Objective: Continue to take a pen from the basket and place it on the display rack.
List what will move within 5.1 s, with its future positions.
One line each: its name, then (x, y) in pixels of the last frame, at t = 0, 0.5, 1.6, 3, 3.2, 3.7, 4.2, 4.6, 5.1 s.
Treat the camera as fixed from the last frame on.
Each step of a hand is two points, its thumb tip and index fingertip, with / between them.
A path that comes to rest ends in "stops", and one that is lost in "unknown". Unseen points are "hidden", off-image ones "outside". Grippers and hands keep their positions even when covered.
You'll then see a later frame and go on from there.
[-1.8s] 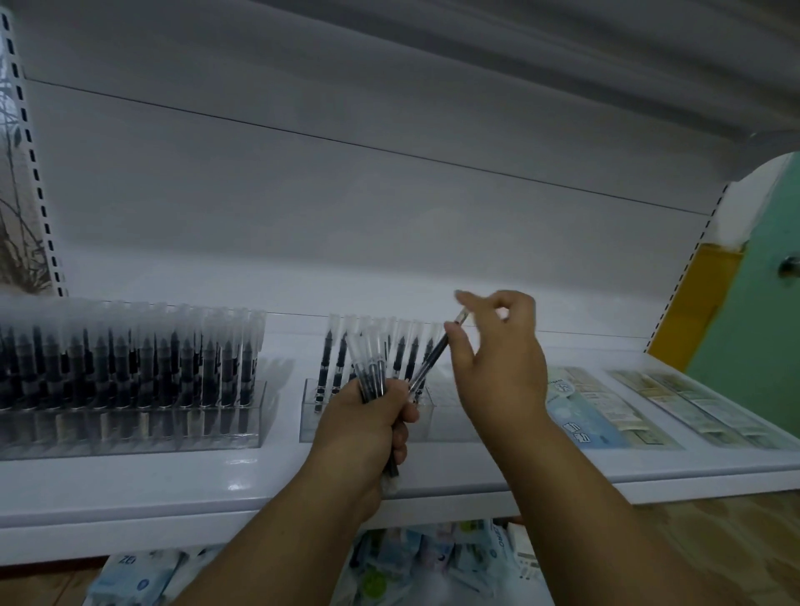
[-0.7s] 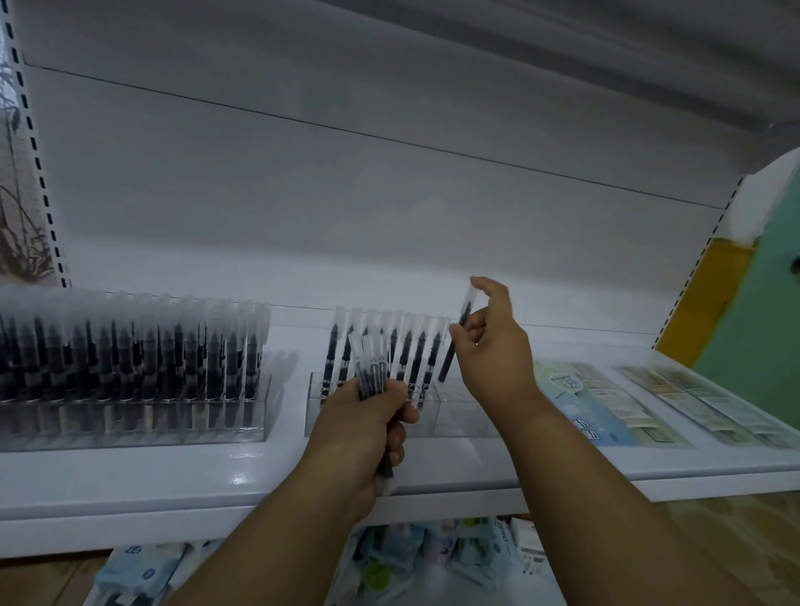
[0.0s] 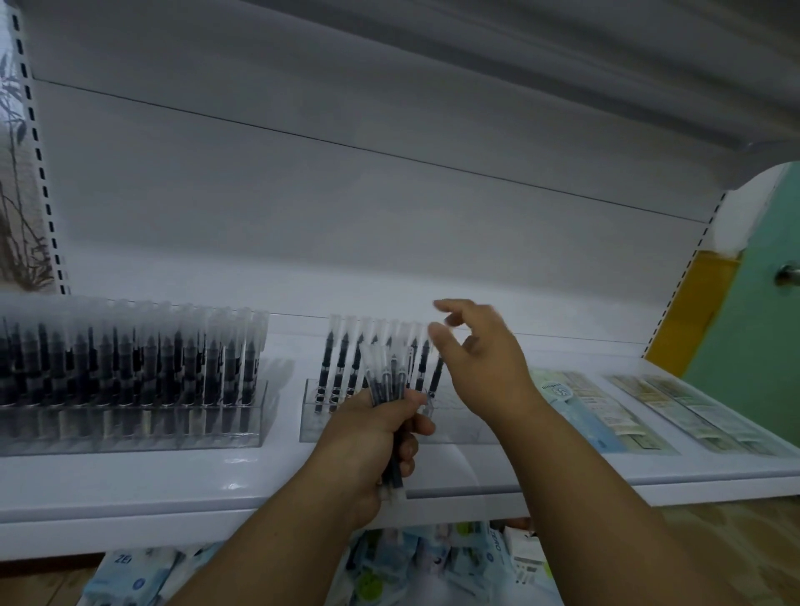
bunch of black pens: (390, 415) (382, 418) (403, 423) (419, 423) (416, 418) (409, 412) (414, 417) (431, 420) (452, 421)
black pen with clear cap: hidden (464, 339) hidden hidden (459, 367) stops
black pen with clear cap: hidden hidden (413, 400) hidden (467, 369) stops
black pen with clear cap: hidden hidden hidden (430, 402) (455, 387) (486, 357) (485, 366) (477, 367) (478, 369)
left hand: (417, 396)/(421, 400) (413, 394)/(420, 391) (436, 412)/(444, 405) (447, 390)/(460, 409) (435, 384)/(453, 397) (427, 390)/(447, 403) (433, 393)/(450, 406) (453, 405)/(467, 410) (477, 395)/(496, 418)
right hand: (432, 326)/(430, 307) (490, 302)/(506, 294) (419, 359)/(407, 341) (434, 364)/(432, 350) (476, 329)/(486, 328) (507, 313)/(511, 320) (494, 330)/(499, 332) (496, 329)/(486, 328) (474, 351)/(473, 345)

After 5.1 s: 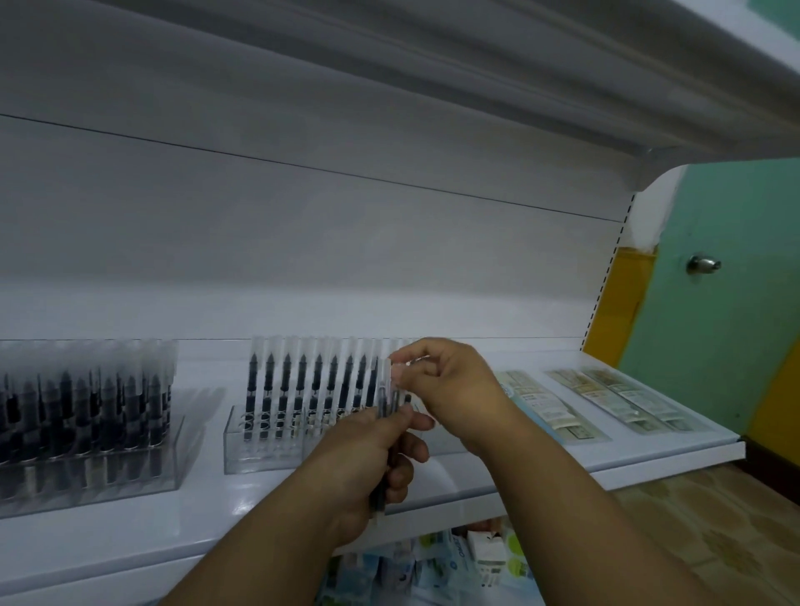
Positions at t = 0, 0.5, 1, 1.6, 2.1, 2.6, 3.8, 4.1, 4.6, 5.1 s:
black pen with clear cap: (391, 412) (435, 367) (423, 381) stops
black pen with clear cap: hidden (368, 445) (376, 432) (416, 386) (459, 367) (435, 383) hidden hidden hidden hidden
left hand: (405, 408)/(426, 429) (389, 416)/(410, 429) (396, 414)/(415, 428) (428, 389)/(436, 408) (394, 479)/(396, 422) (400, 479)/(398, 425) outside unknown
right hand: (400, 362)/(399, 357) (453, 320)/(458, 327) (435, 338)/(430, 344) (422, 354)/(424, 345) (477, 325)/(483, 314) (444, 348)/(443, 342) outside unknown

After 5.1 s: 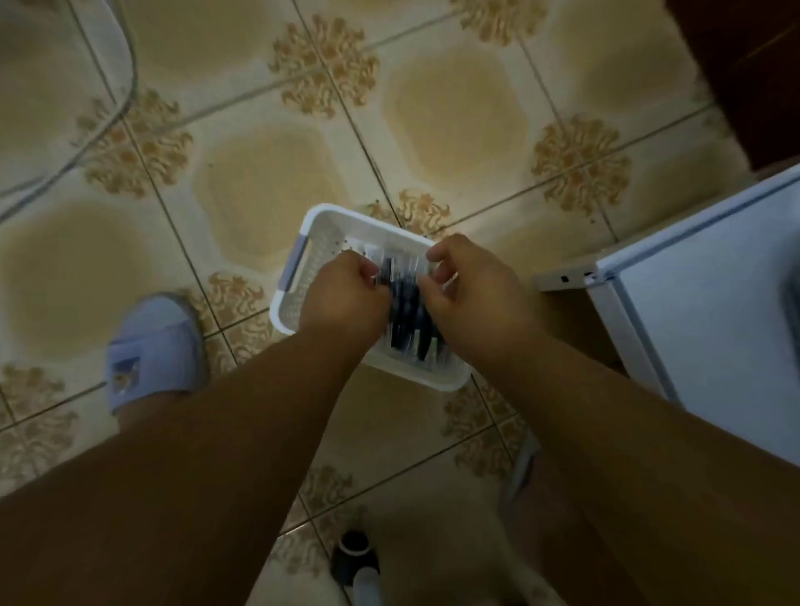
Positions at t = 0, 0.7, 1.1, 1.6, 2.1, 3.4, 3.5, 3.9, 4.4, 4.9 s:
bunch of black pens: (395, 304) (369, 282) (320, 301) (287, 365) hidden hidden hidden hidden hidden hidden
left hand: (378, 281)/(370, 274) (381, 282)/(361, 272) (335, 296)/(326, 289) (320, 345)/(317, 340) unknown
right hand: (424, 269)/(424, 255) (418, 281)/(417, 283) (384, 299)/(386, 292) (395, 288)/(408, 295) unknown

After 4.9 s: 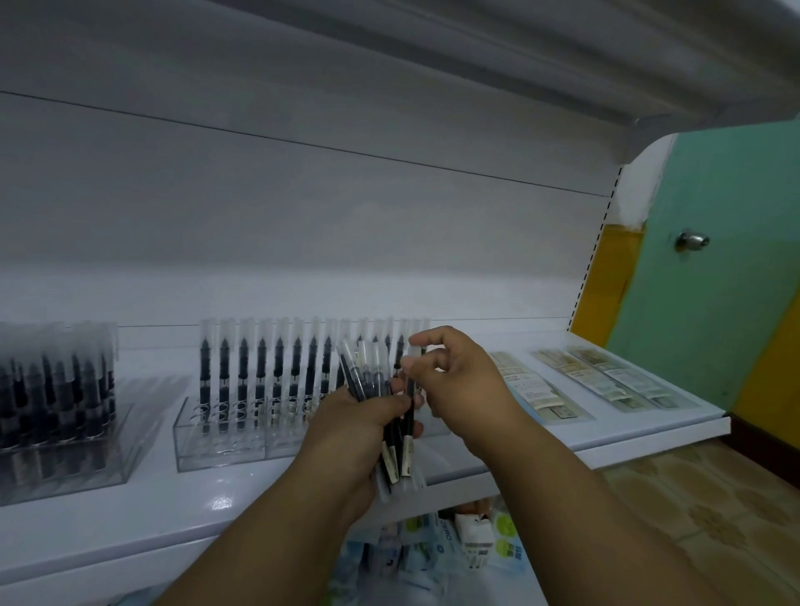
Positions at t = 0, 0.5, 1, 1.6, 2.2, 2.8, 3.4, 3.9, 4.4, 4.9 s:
bunch of black pens: (379, 419) (364, 427) (369, 425) (313, 436) (127, 456) (102, 489) (96, 498) (111, 494) (130, 490) (122, 493)
black pen with clear cap: (409, 406) (453, 340) (433, 361) stops
black pen with clear cap: hidden hidden hidden (329, 407) (181, 408) (171, 362) (165, 381) stops
black pen with clear cap: hidden hidden hidden hidden hidden hidden hidden (29, 501) (87, 479) (167, 364)
left hand: (406, 400)/(407, 395) (387, 407)/(392, 402) (389, 398)/(394, 399) (336, 404)/(347, 397) (170, 416)/(181, 415) (137, 444)/(155, 427) (139, 452)/(156, 442) (160, 450)/(167, 450) (170, 429)/(193, 437) (155, 436)/(177, 440)
right hand: (412, 351)/(417, 339) (472, 302)/(478, 290) (452, 333)/(442, 320) (338, 365)/(331, 351) (236, 391)/(215, 359) (195, 346)/(204, 349) (208, 389)/(221, 404) (107, 412)/(145, 434) (171, 386)/(175, 399) (252, 291)/(251, 293)

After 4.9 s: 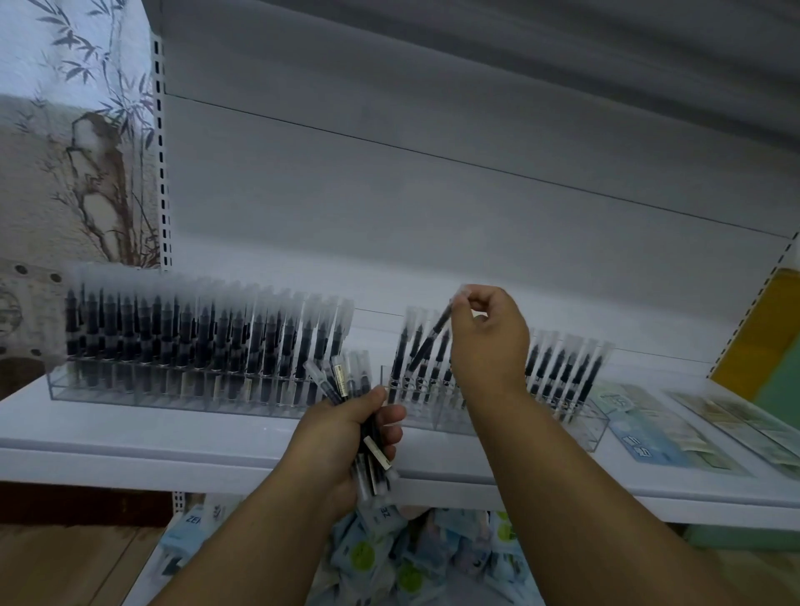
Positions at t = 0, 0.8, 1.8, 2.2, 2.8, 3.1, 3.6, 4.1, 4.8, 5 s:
bunch of black pens: (360, 427) (366, 429) (379, 427) (380, 426) (380, 425) (379, 425) (397, 424) stops
black pen with clear cap: (430, 339) hidden (418, 352) stops
black pen with clear cap: hidden (383, 401) (431, 354) stops
black pen with clear cap: hidden hidden hidden hidden (469, 339) (448, 353) stops
black pen with clear cap: hidden hidden hidden hidden hidden hidden (418, 401) (476, 346) (476, 338) (470, 342)
left hand: (385, 391)/(394, 398) (398, 395)/(404, 402) (403, 403)/(412, 398) (405, 407)/(418, 399) (409, 403)/(417, 408) (410, 399)/(418, 403) (429, 397)/(429, 404) (423, 391)/(431, 401) stops
right hand: (464, 292)/(460, 293) (385, 347)/(399, 367) (436, 323)/(445, 343) (419, 336)/(453, 360) (503, 292)/(492, 303) (456, 319)/(455, 334) (414, 349)/(424, 377) (513, 293)/(501, 304) (493, 287)/(487, 294) (487, 289)/(482, 300)

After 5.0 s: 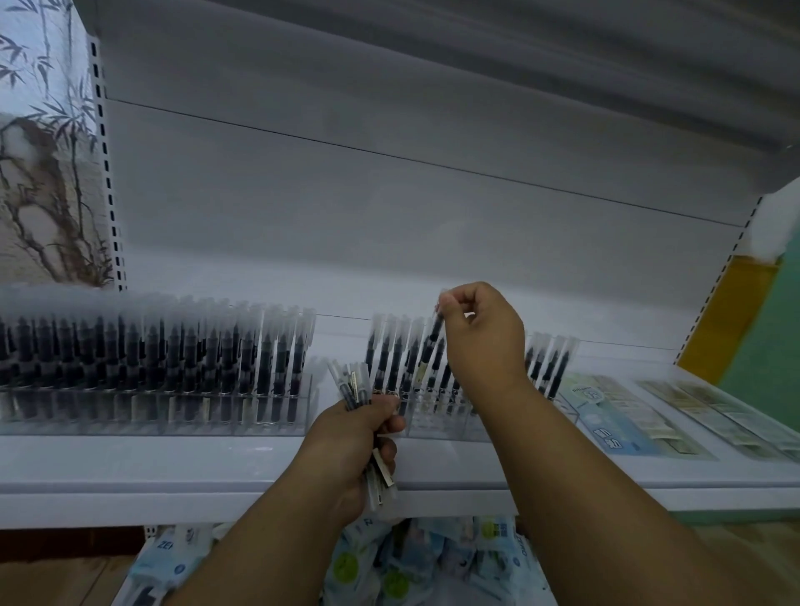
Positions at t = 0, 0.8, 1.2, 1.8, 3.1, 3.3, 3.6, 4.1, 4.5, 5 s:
bunch of black pens: (366, 434) (400, 430) (378, 429) (384, 434) (393, 407) (394, 409) (392, 415) (395, 418) (407, 428) (405, 409)
black pen with clear cap: (428, 350) (438, 358) (444, 363) stops
black pen with clear cap: hidden (426, 393) (457, 355) (440, 367) (462, 363) stops
black pen with clear cap: hidden hidden hidden hidden (445, 386) (487, 354) (476, 347) (466, 360) stops
black pen with clear cap: hidden hidden hidden hidden hidden hidden hidden hidden (452, 392) (470, 375)
left hand: (391, 400)/(397, 403) (433, 393)/(428, 413) (401, 400)/(408, 403) (412, 408)/(416, 407) (418, 375)/(434, 387) (413, 371)/(438, 387) (410, 379)/(432, 395) (413, 386)/(417, 395) (433, 390)/(443, 400) (427, 386)/(439, 392)
right hand: (451, 292)/(446, 302) (430, 347)/(426, 351) (475, 303)/(478, 305) (439, 329)/(450, 343) (452, 389)/(447, 374) (478, 343)/(482, 349) (472, 332)/(479, 341) (447, 357)/(469, 378) (481, 336)/(478, 365) (477, 371)/(478, 369)

